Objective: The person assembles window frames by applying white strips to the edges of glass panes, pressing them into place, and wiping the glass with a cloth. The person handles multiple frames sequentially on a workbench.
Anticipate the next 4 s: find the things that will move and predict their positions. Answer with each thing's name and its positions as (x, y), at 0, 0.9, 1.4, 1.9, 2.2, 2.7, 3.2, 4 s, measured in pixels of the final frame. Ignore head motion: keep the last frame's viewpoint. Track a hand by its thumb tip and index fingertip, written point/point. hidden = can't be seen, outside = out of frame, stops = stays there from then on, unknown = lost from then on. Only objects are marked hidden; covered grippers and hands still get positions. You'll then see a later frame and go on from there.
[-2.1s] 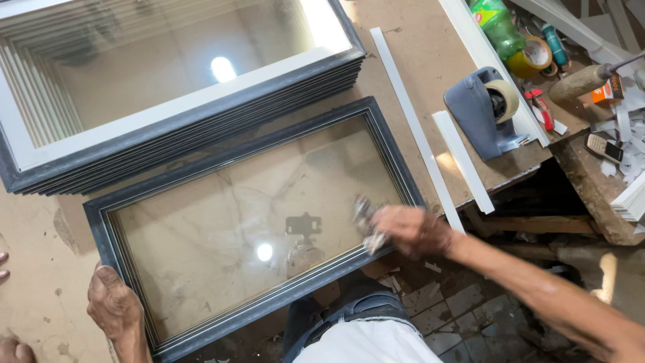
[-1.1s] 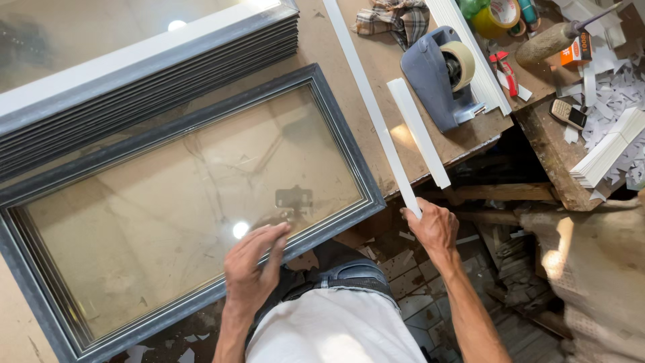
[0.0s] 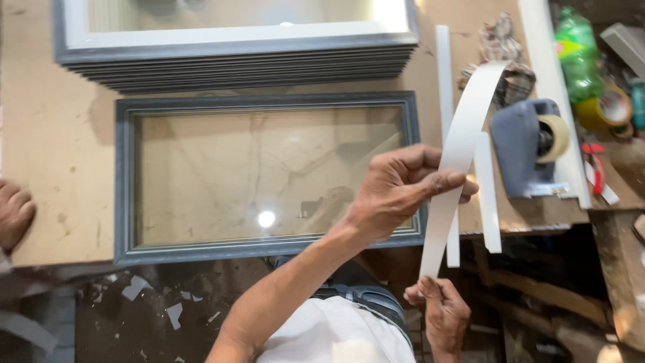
long white strip: (459, 151) (260, 119) (260, 98) (264, 102) stops
long white strip: (444, 111) (444, 111) (444, 111) (444, 122) (450, 128) (316, 138) (233, 206) (261, 212)
left hand: (452, 178)/(458, 171) (188, 138)/(167, 121) (197, 98)/(144, 70) (191, 103)/(162, 87) (288, 164)/(285, 149) (334, 174)/(343, 157) (114, 193)/(80, 178) (163, 230)/(148, 231)
right hand: (425, 280)/(419, 286) (384, 139)/(393, 129) (452, 219)/(472, 214) (442, 233)/(453, 232) (455, 228)/(459, 229) (368, 269)/(374, 263) (387, 225)/(374, 215) (407, 235)/(409, 215)

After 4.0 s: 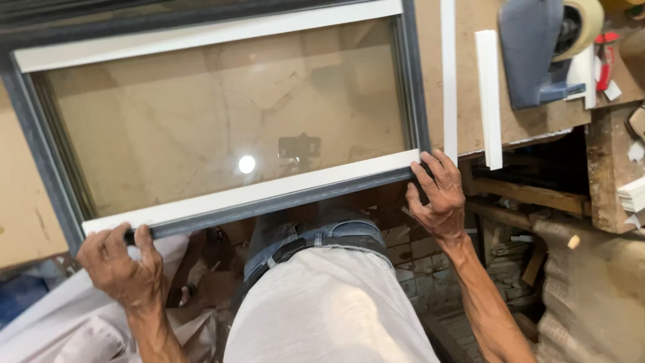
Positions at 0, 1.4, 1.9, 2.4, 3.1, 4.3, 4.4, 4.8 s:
long white strip: (254, 193) (252, 214) stops
short white strip: (490, 99) (377, 100) (374, 95) (383, 108) (386, 101) (391, 116) stops
short white strip: hidden (488, 121) (488, 121) (488, 121) (482, 114) (235, 137) (180, 151) (68, 161)
left hand: (145, 228)/(127, 232) (389, 153)/(392, 137) (385, 112)/(376, 110) (402, 136)/(395, 104) (415, 147)/(409, 124) (249, 185)/(215, 157) (198, 192)/(151, 169) (99, 195)/(76, 183)
right hand: (416, 184)/(417, 163) (409, 204)/(393, 202) (434, 195)/(431, 179) (486, 177)/(489, 167) (484, 164)/(494, 163) (270, 209)/(281, 212) (234, 215)/(247, 215) (170, 197)/(172, 185)

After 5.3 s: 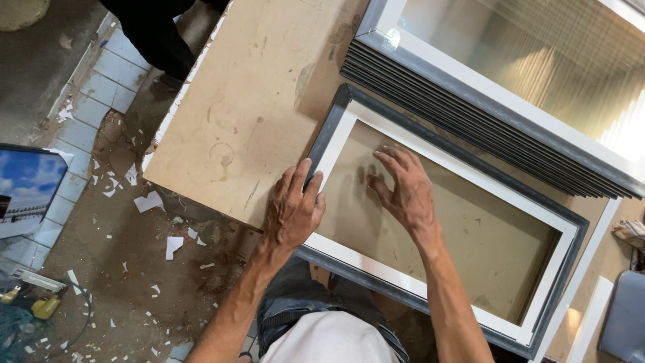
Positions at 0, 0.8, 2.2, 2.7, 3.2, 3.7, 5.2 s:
short white strip: (328, 163) (313, 168) stops
piece of clear tape: hidden hidden outside outside outside (602, 277) (574, 223)
left hand: (321, 197)/(318, 173) (367, 208)/(369, 192) (569, 325)/(588, 320) (578, 333)/(597, 328) outside (610, 286)/(593, 284) (555, 247)/(557, 216)
right hand: (371, 181)/(376, 154) (565, 310)/(575, 297) outside outside outside outside/(631, 260) (595, 236)/(589, 225)

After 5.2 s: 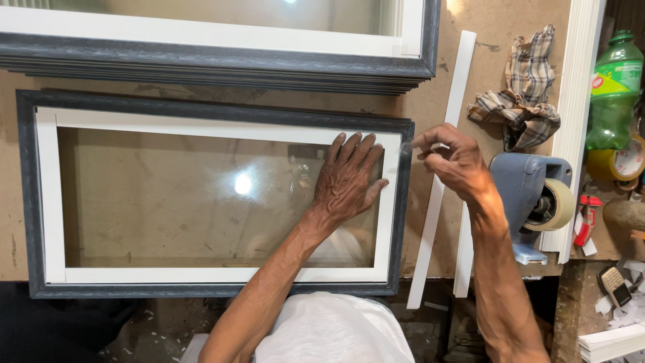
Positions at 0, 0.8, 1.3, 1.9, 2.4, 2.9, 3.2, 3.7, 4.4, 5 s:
piece of clear tape: (406, 148) (391, 130) (385, 130) (385, 130) hidden hidden hidden hidden hidden hidden
piece of clear tape: hidden hidden hidden hidden hidden hidden (532, 273) (539, 297) (283, 248) (39, 219)
left hand: (387, 184)/(379, 148) (386, 182)/(379, 140) (382, 181)/(378, 138) (383, 185)/(384, 131) (387, 201)/(390, 134) (409, 240)/(424, 207) (390, 289)/(402, 267) (384, 307)/(398, 285) (267, 278)/(266, 271) (25, 231)/outside
right hand: (429, 156)/(417, 147) (415, 134)/(396, 127) (447, 138)/(445, 103) (483, 232)/(497, 213) (570, 286)/(565, 272) (535, 258)/(530, 254) (533, 287)/(534, 283) (522, 290)/(525, 287) (307, 275)/(291, 251) (222, 278)/(230, 246)

